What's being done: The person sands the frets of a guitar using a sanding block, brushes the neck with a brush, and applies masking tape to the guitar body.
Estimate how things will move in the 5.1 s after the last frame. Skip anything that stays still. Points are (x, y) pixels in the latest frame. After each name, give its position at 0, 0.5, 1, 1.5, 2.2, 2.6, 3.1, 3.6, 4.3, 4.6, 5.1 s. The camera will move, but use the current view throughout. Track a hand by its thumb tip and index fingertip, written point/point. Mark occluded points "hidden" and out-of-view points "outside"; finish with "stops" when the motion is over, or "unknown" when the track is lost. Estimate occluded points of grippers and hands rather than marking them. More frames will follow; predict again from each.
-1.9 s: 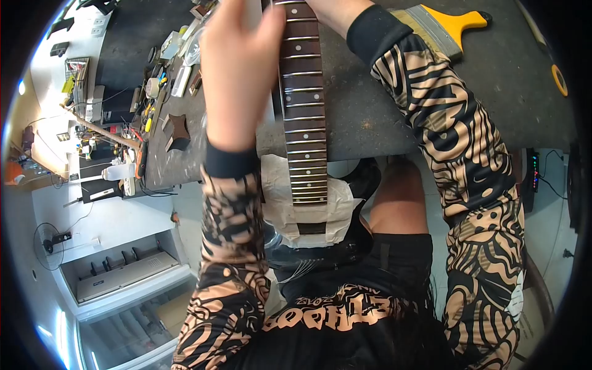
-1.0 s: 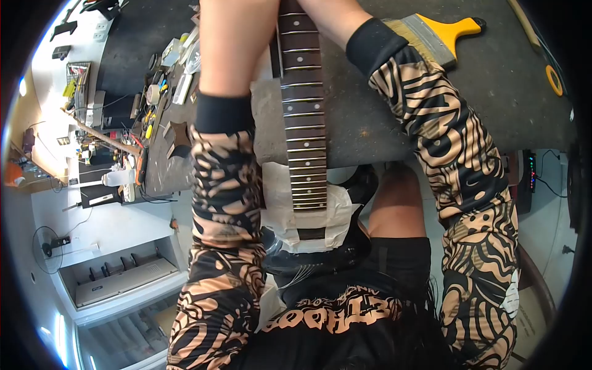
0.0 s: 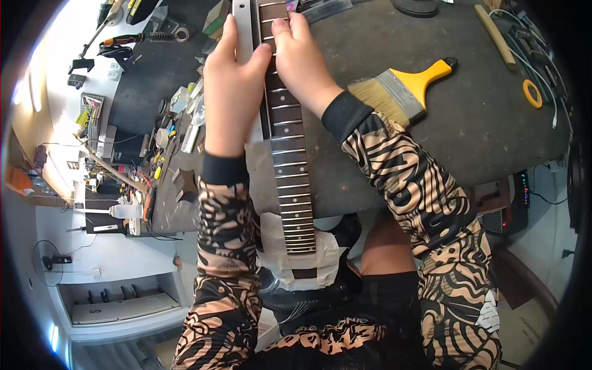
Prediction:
long metal sanding block: (250, 65) (245, 81) (247, 65) (246, 55) (246, 68) (245, 87) (248, 58) (247, 89) (252, 60) (251, 137) (251, 116)
left hand: (270, 57)/(241, 26) (265, 54)/(237, 27) (266, 43)/(240, 16) (269, 34)/(246, 11) (264, 48)/(240, 20) (262, 57)/(238, 31) (268, 34)/(246, 8) (264, 73)/(236, 42) (268, 46)/(245, 19) (267, 124)/(229, 86) (270, 96)/(234, 58)

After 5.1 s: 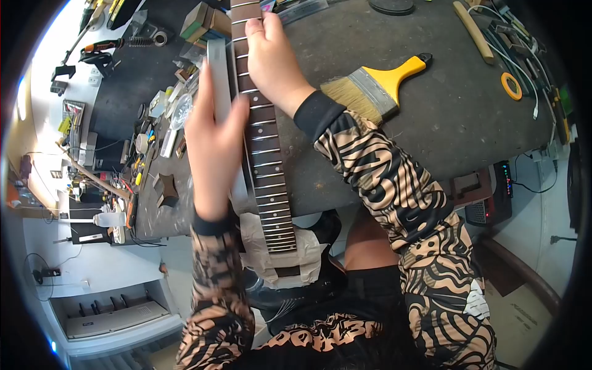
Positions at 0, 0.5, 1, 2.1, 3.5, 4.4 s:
long metal sanding block: (226, 118) (226, 107) (226, 98) (224, 80) (233, 161) (231, 148)
left hand: (243, 99)/(209, 63) (242, 90)/(213, 57) (244, 80)/(216, 45) (241, 54)/(215, 25) (252, 148)/(215, 110) (246, 130)/(213, 92)

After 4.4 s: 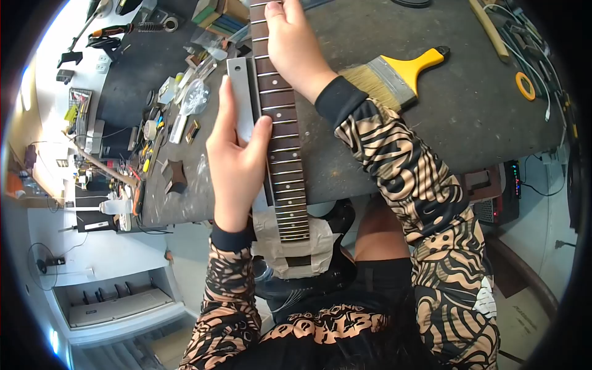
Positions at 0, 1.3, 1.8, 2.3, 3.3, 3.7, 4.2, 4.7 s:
long metal sanding block: (247, 131) hidden hidden hidden (204, 118) (217, 119) (213, 118) (212, 122)
yellow-handled paintbrush: (398, 76) (398, 76) (398, 76) (398, 76) (393, 76) (374, 67) outside (285, 173)

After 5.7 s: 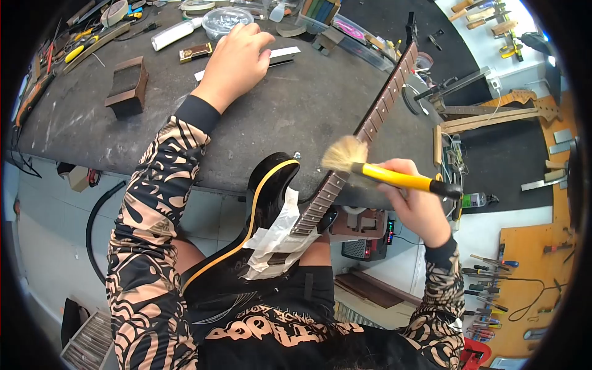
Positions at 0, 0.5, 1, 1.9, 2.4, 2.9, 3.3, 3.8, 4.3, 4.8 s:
black electric guitar: (322, 202) (322, 202) (322, 202) (322, 202) (322, 202) (322, 202) (322, 202) (322, 202) (317, 192) (398, 340)
long metal sanding block: (250, 63) (248, 64) (261, 61) hidden hidden hidden hidden (239, 55) (210, 46) (210, 46)
yellow-handled paintbrush: (384, 174) (395, 190) (378, 190) (382, 200) (405, 164) (419, 141) (416, 138) (409, 132) stops
left hand: (268, 50)/(268, 40) (265, 47)/(270, 34) (265, 51)/(261, 47) (257, 59)/(249, 58) unknown
right hand: (383, 188)/(386, 168) (385, 204)/(389, 182) (372, 205)/(373, 187) (376, 205)/(386, 178) unknown

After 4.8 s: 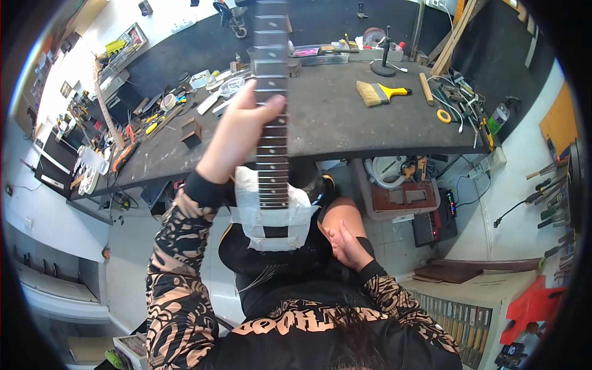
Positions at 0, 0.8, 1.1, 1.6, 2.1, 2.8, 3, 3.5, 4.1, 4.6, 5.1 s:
black electric guitar: (273, 166) (145, 180) (169, 134) (252, 145) (228, 128) (238, 137) (242, 138) (221, 110) (214, 108) (203, 117) (208, 123)
wooden neck rest block: (191, 132) (191, 132) (191, 132) (191, 132) (191, 132) (191, 132) (191, 132) (191, 132) (191, 132) (191, 132) (186, 148)
left hand: (281, 96)/(282, 89) (91, 147)/(98, 144) (124, 136)/(143, 130) (203, 128)/(217, 129) (192, 121)/(207, 125) (184, 114)/(198, 117) (182, 108)/(196, 112) (189, 110)/(203, 113) (185, 109)/(202, 112) (185, 111)/(201, 112) (188, 116)/(204, 117)
right hand: (341, 219)/(318, 229) (323, 199)/(305, 202) (352, 116)/(344, 119) (373, 102)/(377, 114) (355, 88)/(366, 102) (349, 81)/(360, 93) (359, 78)/(368, 85) (388, 147)/(390, 141) (393, 70)/(375, 61) (158, 100)/(135, 103) (159, 122)/(145, 129)

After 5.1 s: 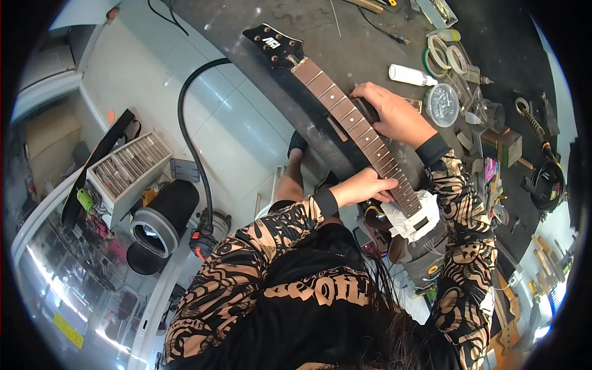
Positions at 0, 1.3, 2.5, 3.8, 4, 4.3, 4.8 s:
yellow-handled paintbrush: hidden (459, 222) (428, 237) (327, 83) (334, 107) (387, 199) (375, 213)
left hand: (396, 181)/(399, 184) (376, 246)/(375, 239) (437, 276)/(444, 263) (339, 109)/(338, 105) (353, 124)/(351, 120) (403, 218)/(404, 211) (391, 242)/(396, 234)
right hand: (377, 119)/(356, 96) (451, 237)/(471, 230) (424, 255)/(429, 243) (368, 236)/(363, 229) (369, 238)/(365, 230) (367, 241)/(365, 234) (378, 254)/(388, 245)

